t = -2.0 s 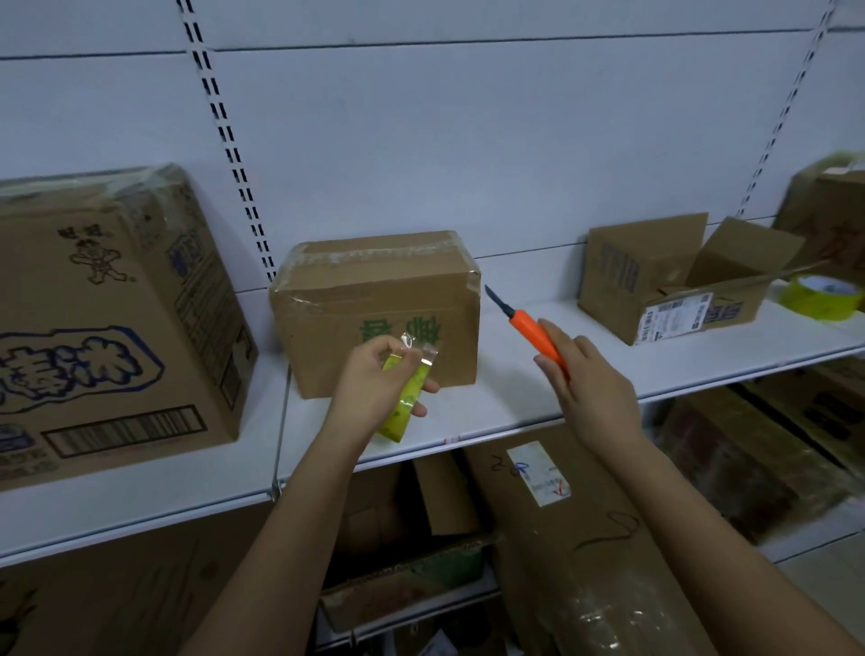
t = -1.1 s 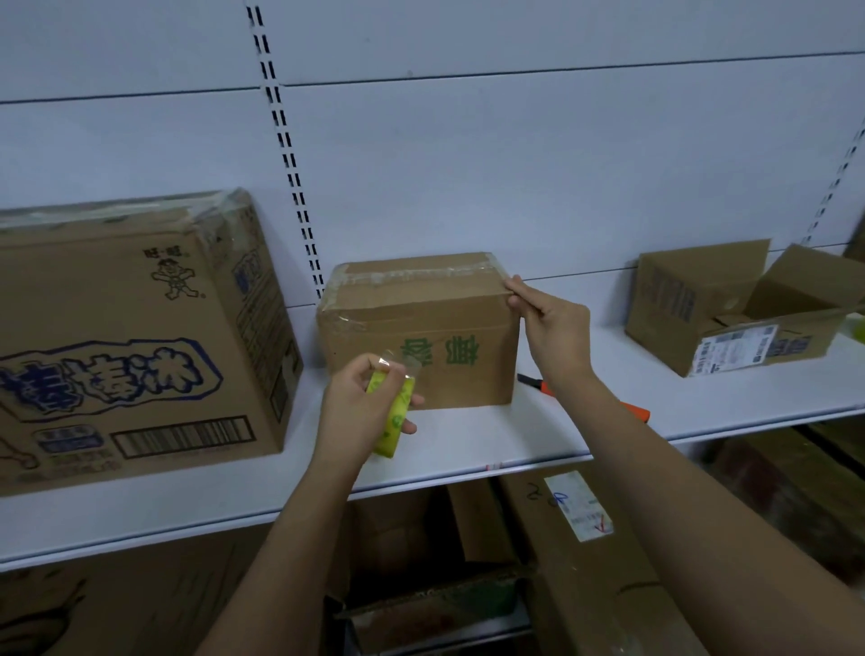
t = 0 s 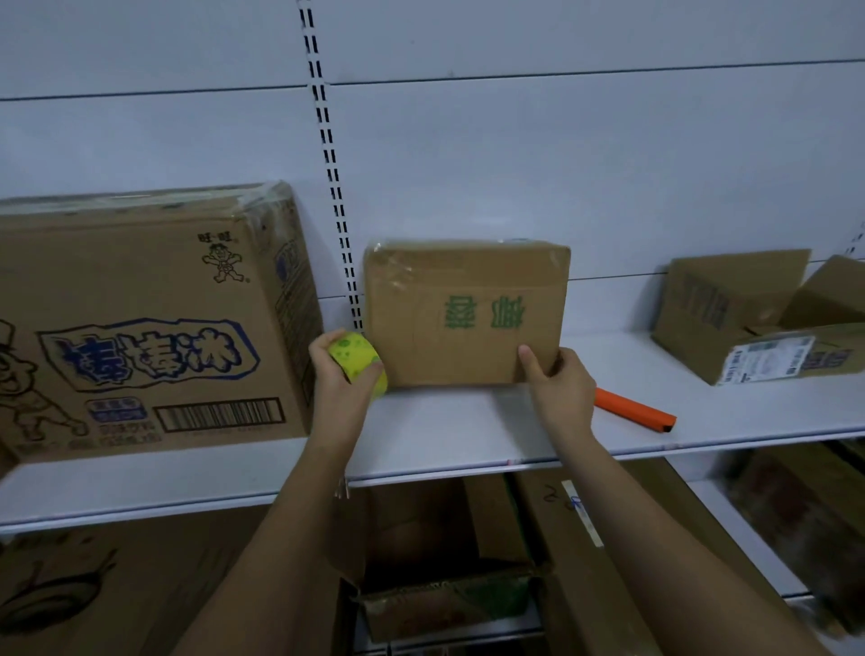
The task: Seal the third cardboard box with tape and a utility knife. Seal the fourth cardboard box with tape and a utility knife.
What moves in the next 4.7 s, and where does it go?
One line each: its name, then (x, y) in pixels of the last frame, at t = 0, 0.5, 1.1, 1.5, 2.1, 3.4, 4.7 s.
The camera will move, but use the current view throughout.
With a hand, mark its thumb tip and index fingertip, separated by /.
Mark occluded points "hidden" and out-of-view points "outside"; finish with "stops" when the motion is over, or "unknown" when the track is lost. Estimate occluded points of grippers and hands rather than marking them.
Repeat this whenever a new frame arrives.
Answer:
yellow tape roll: (357, 363) (345, 308) (326, 275) (318, 288) (324, 298) (696, 355) (750, 314)
taped cardboard box with green characters: (466, 314) (476, 305) (433, 348) (428, 346) (407, 357) (399, 348) (399, 348)
small cardboard box with blue characters and label: (760, 321) (760, 321) (760, 321) (760, 321) (760, 321) (820, 313) outside
left hand: (374, 360)/(346, 332) (366, 299)/(330, 258) (350, 289)/(323, 247) (366, 302)/(324, 254) (352, 323)/(338, 265) (707, 342)/(704, 322) outside/(759, 334)
right hand: (527, 345)/(539, 359) (532, 322)/(599, 253) (492, 330)/(501, 304) (502, 260)/(488, 281) (429, 372)/(446, 334) (833, 347)/(851, 299) outside/(842, 357)

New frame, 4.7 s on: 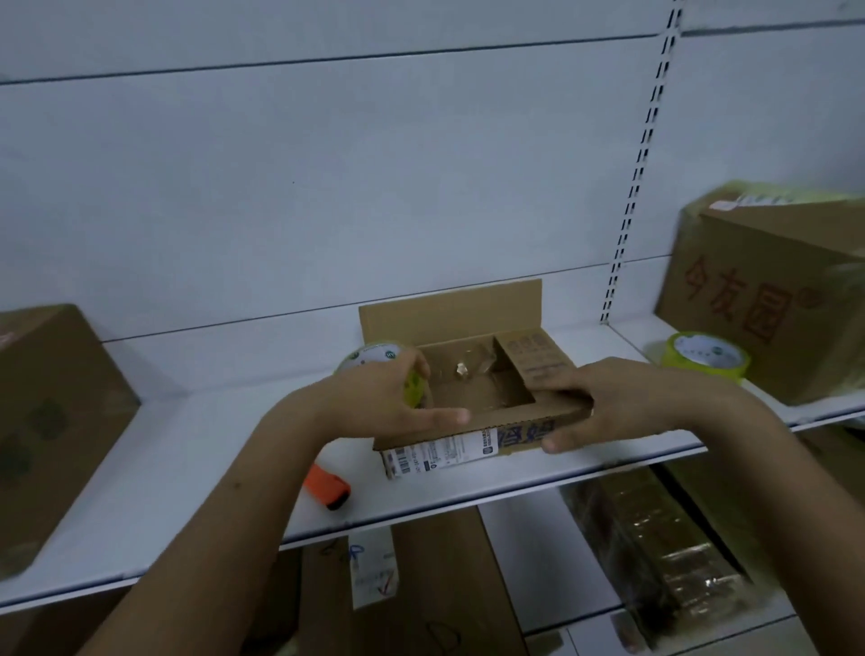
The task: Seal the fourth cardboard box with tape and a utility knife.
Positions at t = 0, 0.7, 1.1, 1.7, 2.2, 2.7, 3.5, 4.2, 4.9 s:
yellow tape roll: (384, 369) (377, 355) (292, 341) (373, 359) (444, 343) (460, 343) (479, 328) (464, 327) (470, 327)
small cardboard box with blue characters and label: (473, 395) (470, 386) (466, 386) (461, 381) (448, 403) (461, 404) (455, 398) stops
left hand: (472, 414)/(432, 382) (420, 359)/(397, 348) (344, 326)/(316, 295) (420, 376)/(418, 345) (465, 286)/(472, 309) (495, 310)/(487, 331) (497, 315)/(477, 296) (437, 328)/(439, 322) (447, 332)/(443, 331)
right hand: (534, 440)/(526, 400) (551, 333)/(554, 373) (524, 348)/(542, 309) (490, 296)/(495, 292) (502, 360)/(498, 340) (527, 317)/(495, 340) (522, 321)/(525, 340) (567, 335)/(575, 353) (545, 372)/(561, 364)

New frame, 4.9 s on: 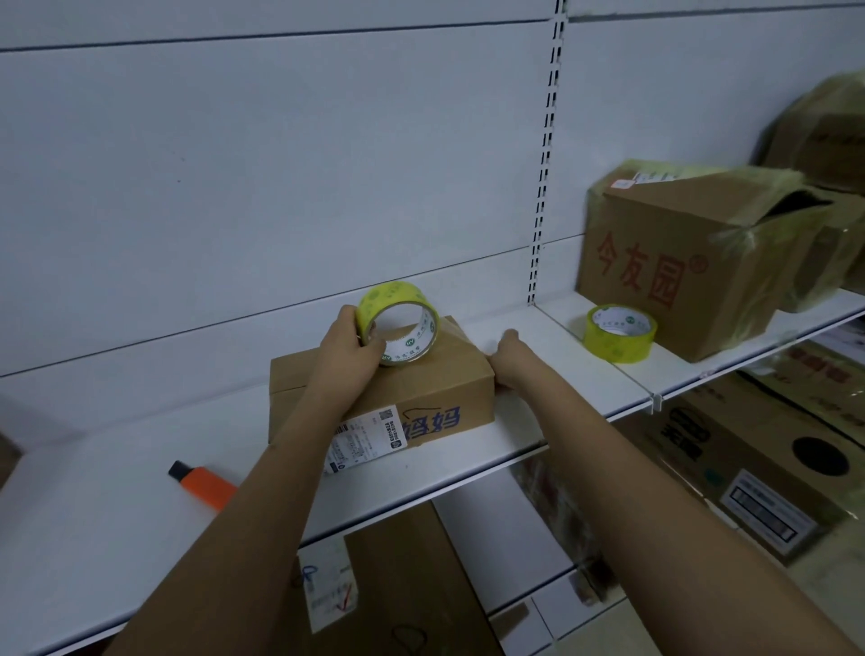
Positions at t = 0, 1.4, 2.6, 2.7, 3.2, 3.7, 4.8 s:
yellow tape roll: (397, 323) (246, 430) (279, 413) (279, 412) (337, 411) (372, 413) (412, 481)
orange utility knife: (211, 488) (211, 488) (214, 515) (210, 508) (345, 465) (471, 341) (494, 343)
small cardboard box with blue characters and label: (385, 396) (379, 393) (417, 366) (417, 366) (417, 366) (417, 366) (456, 367)
left hand: (374, 331)/(370, 330) (216, 460)/(245, 397) (263, 403)/(259, 359) (268, 389)/(258, 359) (327, 380)/(337, 370) (396, 360)/(394, 392) (438, 425)/(441, 436)
right hand: (479, 359)/(493, 349) (386, 352)/(406, 319) (201, 556)/(238, 497) (221, 530)/(233, 480) (396, 458)/(390, 445) (462, 394)/(490, 367) (477, 372)/(499, 378)

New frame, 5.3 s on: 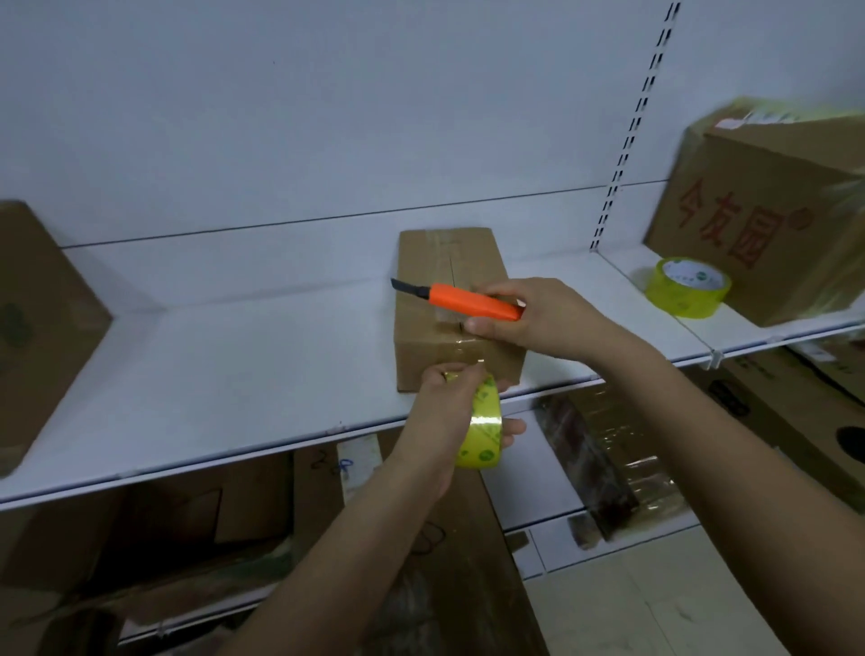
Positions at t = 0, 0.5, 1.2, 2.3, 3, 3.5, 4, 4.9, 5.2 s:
yellow tape roll: (478, 422) (482, 451) (488, 463) (453, 451) (316, 488) (294, 523) (308, 509) (311, 473) (311, 473)
orange utility knife: (462, 300) (452, 313) (518, 386) hidden (578, 342) stops
small cardboard box with blue characters and label: (454, 308) (452, 309) (467, 307) (467, 307) (467, 307) (467, 307) (467, 307) (467, 307) (471, 300)
left hand: (485, 365)/(478, 365) (477, 385)/(480, 392) (481, 395)/(482, 394) (462, 381)/(460, 393) (320, 418)/(357, 430) (304, 447)/(327, 458) (292, 430)/(321, 449) (417, 310)/(418, 288) (455, 331)/(458, 301)
right hand: (461, 323)/(471, 305) (453, 342)/(463, 291) (527, 393)/(503, 363) (525, 295)/(512, 271) (332, 398)/(332, 392) (316, 428)/(312, 434) (315, 419)/(327, 394) (512, 299)/(510, 285) (503, 327)/(503, 296)

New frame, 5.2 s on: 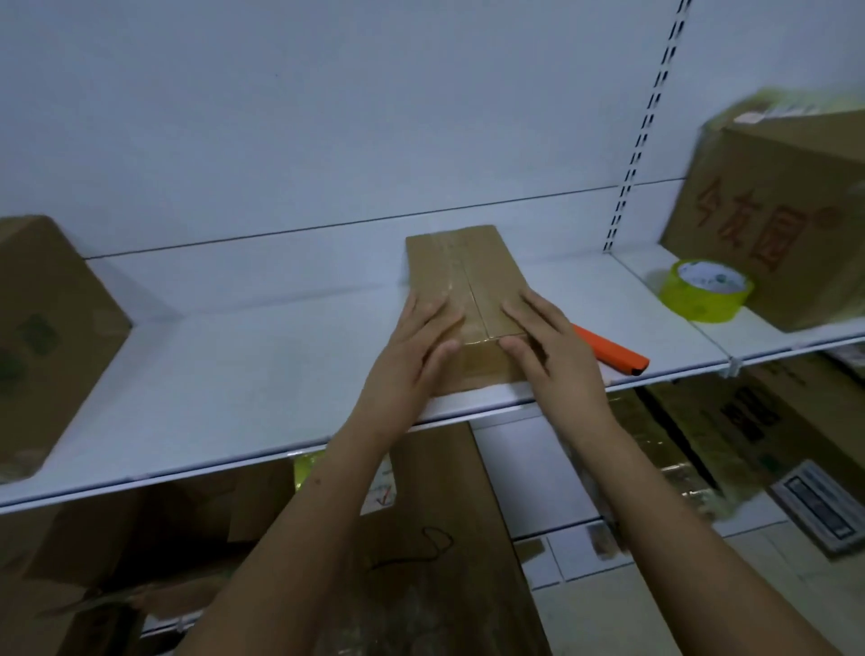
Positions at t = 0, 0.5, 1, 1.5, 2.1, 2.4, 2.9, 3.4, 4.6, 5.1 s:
yellow tape roll: (308, 471) (308, 471) (247, 537) (276, 473) (328, 362) (341, 356) (371, 358) (384, 372) (374, 379) (378, 380)
left hand: (454, 338)/(459, 308) (267, 446)/(235, 468) (282, 461)/(269, 493) (324, 384)/(338, 383) (364, 348)/(372, 294) (371, 345)/(381, 296) (395, 344)/(418, 295) (422, 353)/(441, 305) (420, 353)/(435, 303) (416, 377)/(424, 297)
right hand: (504, 334)/(506, 302) (354, 408)/(323, 391) (338, 410)/(311, 391) (322, 371)/(327, 378) (583, 309)/(577, 320) (570, 320)/(564, 339) (529, 353)/(563, 327) (479, 375)/(542, 327) (428, 412)/(425, 367) (422, 365)/(413, 346)

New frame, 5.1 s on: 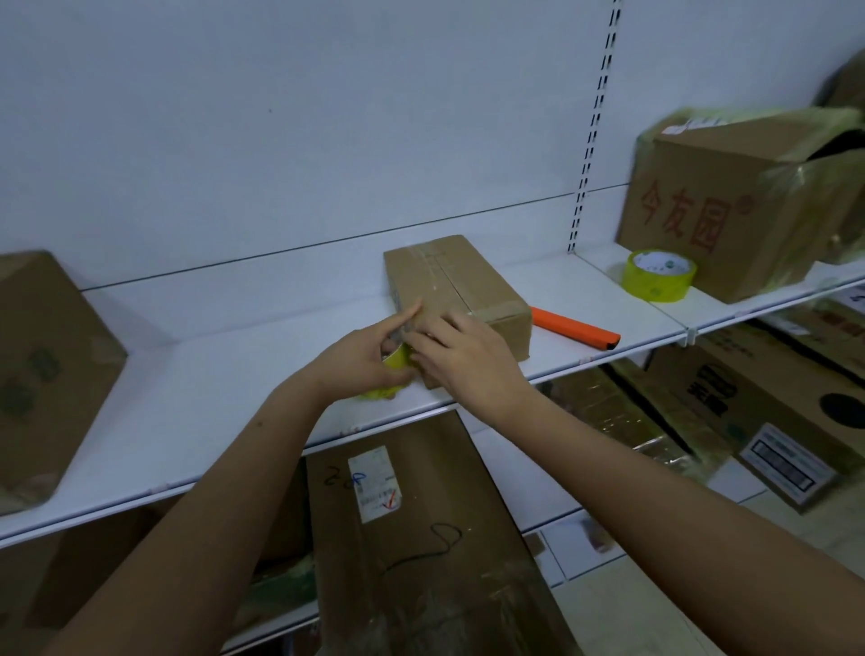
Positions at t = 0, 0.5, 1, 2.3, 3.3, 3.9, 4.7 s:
yellow tape roll: (389, 368) (453, 370) (496, 367) (432, 380) (397, 375) (304, 417) (251, 499)
orange utility knife: (568, 327) (594, 314) (611, 305) (506, 377) (483, 391) (429, 361) (429, 361)
small cardboard box with blue characters and label: (457, 298) (482, 303) (496, 303) stops
left hand: (419, 368)/(420, 296) (476, 360)/(461, 309) (518, 358)/(507, 314) (468, 350)/(467, 361) (426, 340)/(428, 351) (306, 378)/(310, 387) (242, 457)/(171, 452)
right hand: (424, 357)/(414, 340) (567, 299)/(566, 288) (622, 319)/(628, 306) (502, 390)/(514, 381) (480, 401)/(493, 400) (320, 338)/(311, 369) (245, 440)/(244, 447)

